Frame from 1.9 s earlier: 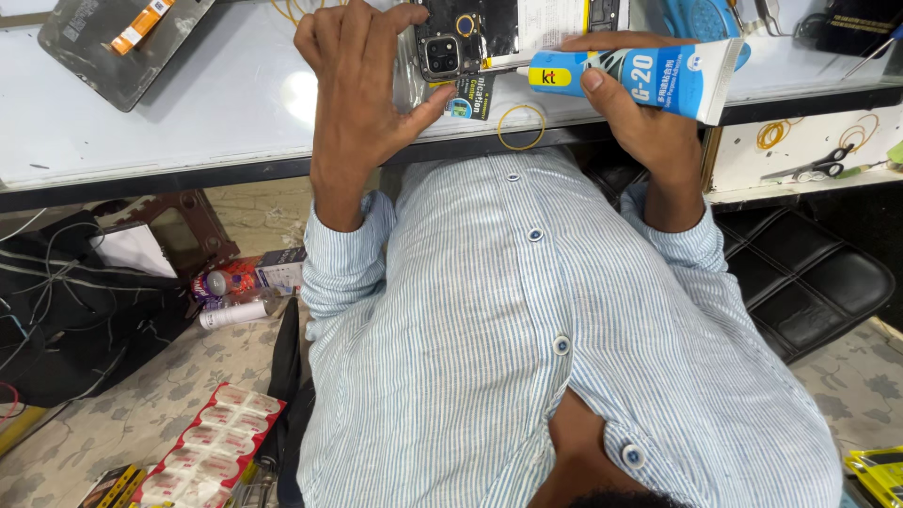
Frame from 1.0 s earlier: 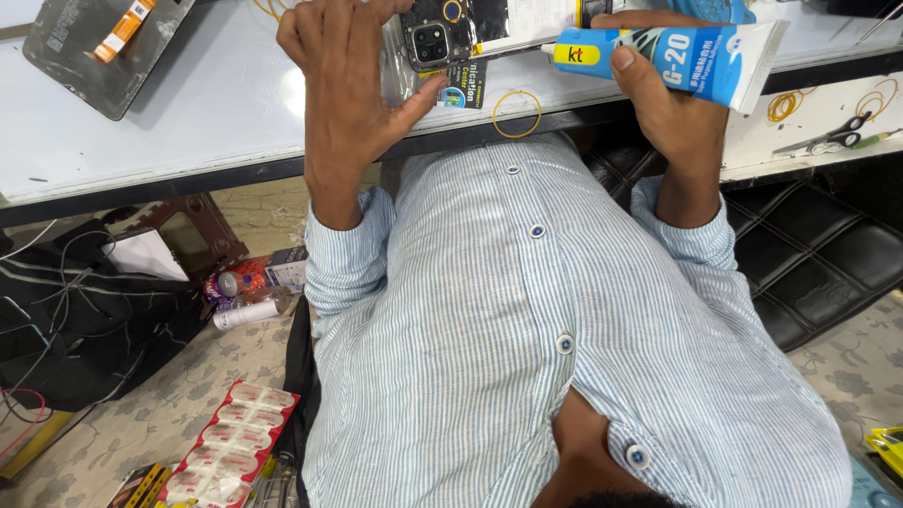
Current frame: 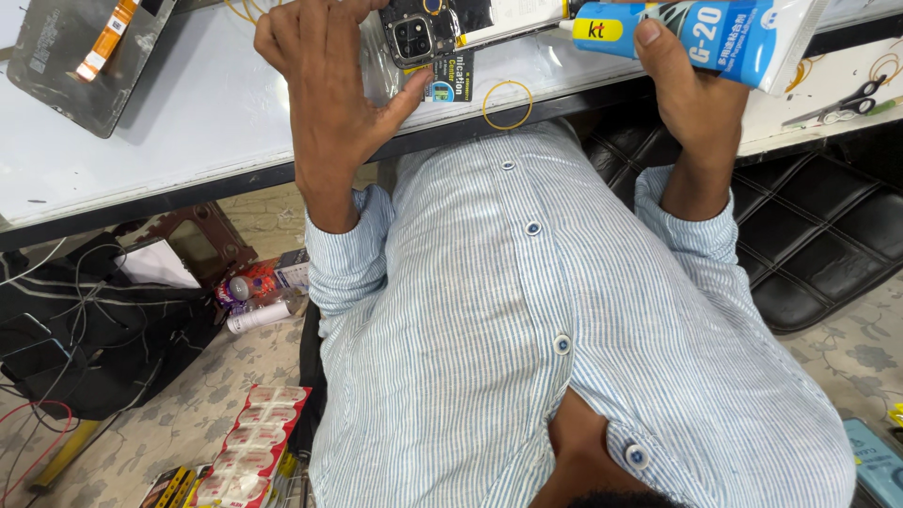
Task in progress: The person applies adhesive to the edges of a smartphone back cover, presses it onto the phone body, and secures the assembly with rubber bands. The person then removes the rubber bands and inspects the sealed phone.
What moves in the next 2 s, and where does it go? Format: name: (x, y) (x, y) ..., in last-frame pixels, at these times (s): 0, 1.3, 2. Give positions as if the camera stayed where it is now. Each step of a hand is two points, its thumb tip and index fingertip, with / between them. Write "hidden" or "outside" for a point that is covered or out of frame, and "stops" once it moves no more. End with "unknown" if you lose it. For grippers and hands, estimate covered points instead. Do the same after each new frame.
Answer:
blue G-20 glue tube: (694, 35) (753, 46) (777, 47)
right hand: (654, 28)/(663, 26) (704, 23)/(701, 34) (708, 25)/(709, 28)

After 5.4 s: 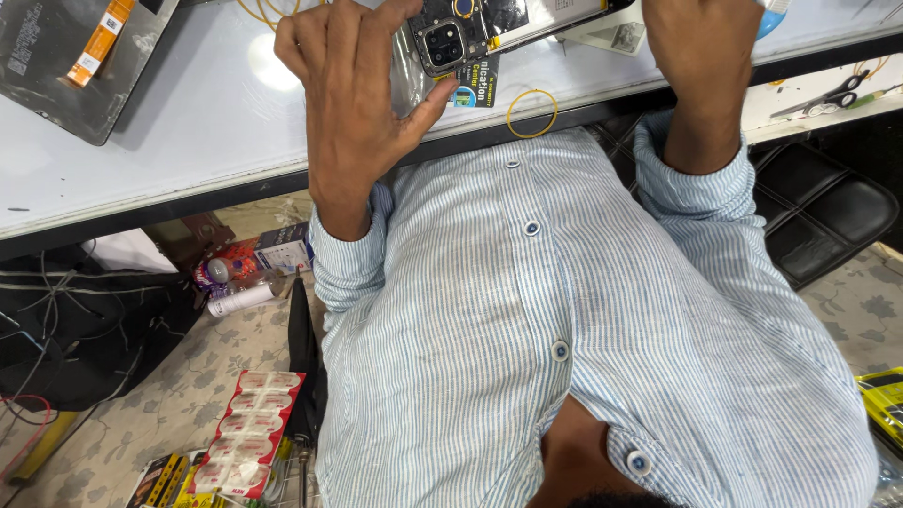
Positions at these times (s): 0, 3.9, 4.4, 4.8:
blue G-20 glue tube: hidden outside (616, 25) (611, 19)
left hand: (451, 92)/(404, 14) (338, 45)/(325, 6) (515, 127)/(507, 82) (533, 120)/(530, 69)

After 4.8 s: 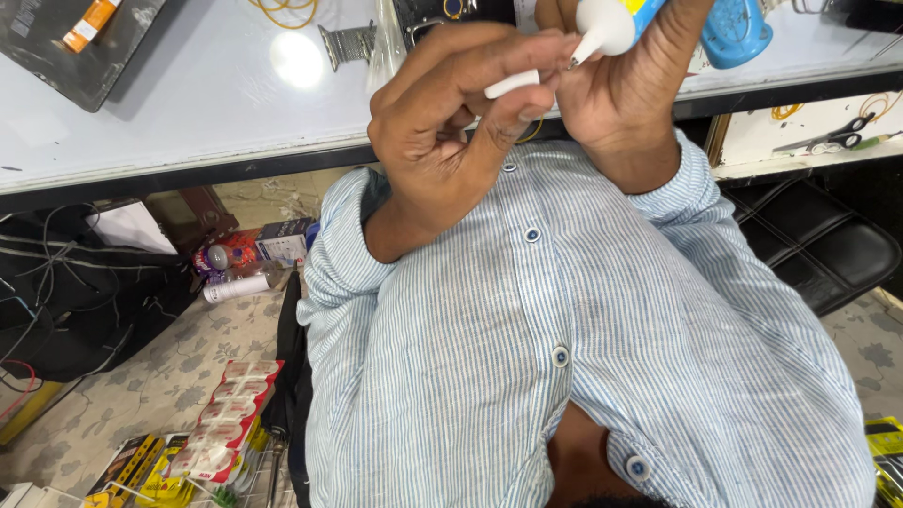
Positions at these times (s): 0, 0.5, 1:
blue G-20 glue tube: (624, 17) outside outside
left hand: (538, 104)/(539, 51) (538, 92)/(532, 47) (529, 83)/(529, 46)
right hand: outside/(613, 16) outside outside

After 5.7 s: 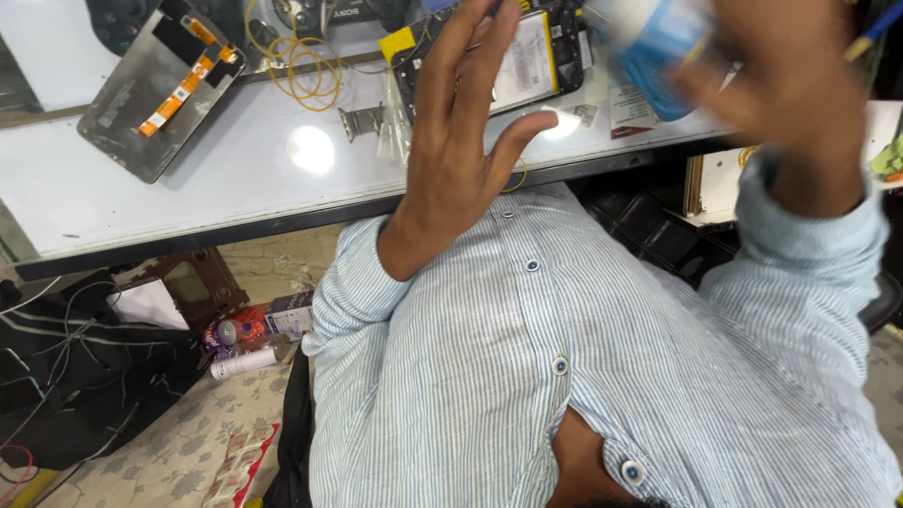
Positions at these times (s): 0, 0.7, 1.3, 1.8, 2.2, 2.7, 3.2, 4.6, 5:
blue G-20 glue tube: hidden (613, 164) (596, 88) (596, 83) (665, 93) (680, 94) (674, 90) (618, 100) (628, 101)
left hand: (548, 124)/(522, 46) (501, 191)/(487, 183) (435, 156)/(448, 119) (434, 158)/(445, 121) (503, 95)/(462, 46) (539, 136)/(491, 38) (522, 120)/(483, 60) (516, 106)/(476, 43) (517, 110)/(493, 46)

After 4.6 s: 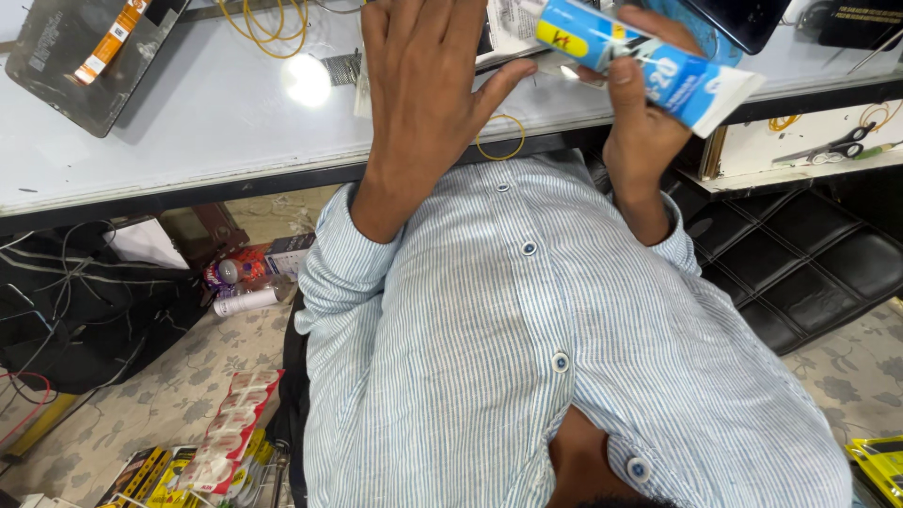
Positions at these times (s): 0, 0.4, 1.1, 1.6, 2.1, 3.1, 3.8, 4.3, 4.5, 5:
blue G-20 glue tube: (646, 63) (658, 65) (683, 76) (690, 59) (685, 66) (674, 64) (795, 27) (693, 39) (679, 54) (613, 21)
small white glue cap: hidden hidden (526, 102) (569, 145) hidden hidden hidden hidden hidden hidden
left hand: (524, 67)/outside (525, 70)/outside (538, 107)/(524, 27) (579, 162)/(585, 111) (592, 163)/(611, 122) (570, 145)/(602, 112) (572, 131)/(585, 82) (564, 126)/(570, 59) (543, 108)/(543, 54) (507, 122)/(520, 86)
right hand: (628, 55)/(645, 11) (648, 55)/(662, 8) (756, 36)/(697, 53) (611, 45)/(782, 45) (621, 40)/(765, 18) (590, 40)/(757, 23) outside (713, 4)/(653, 33) (664, 23)/(631, 29) (578, 25)/(545, 28)

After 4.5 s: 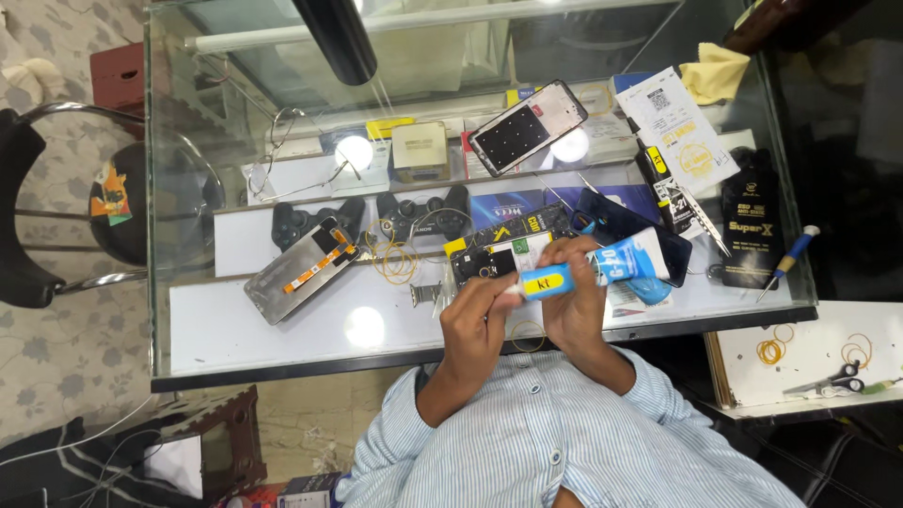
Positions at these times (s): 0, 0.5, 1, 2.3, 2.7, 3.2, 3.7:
blue G-20 glue tube: (593, 270) (556, 257) (536, 235) (521, 211) hidden hidden hidden
dark blue phone back cover: (632, 230) (632, 230) (632, 230) (632, 230) (598, 226) (650, 221) (496, 255)
left hand: (518, 296)/(513, 267) (497, 301)/(501, 280) (459, 276)/(467, 244) (462, 233)/(458, 220) (335, 208)/(337, 218) (409, 255)/(404, 240) (393, 258)/(393, 245)
right hand: (578, 255)/(565, 259) (537, 259)/(520, 261) (508, 228)/(494, 225) (509, 193)/(484, 201) (583, 250)/(603, 206) (627, 244)/(663, 189) (515, 292)/(498, 242)

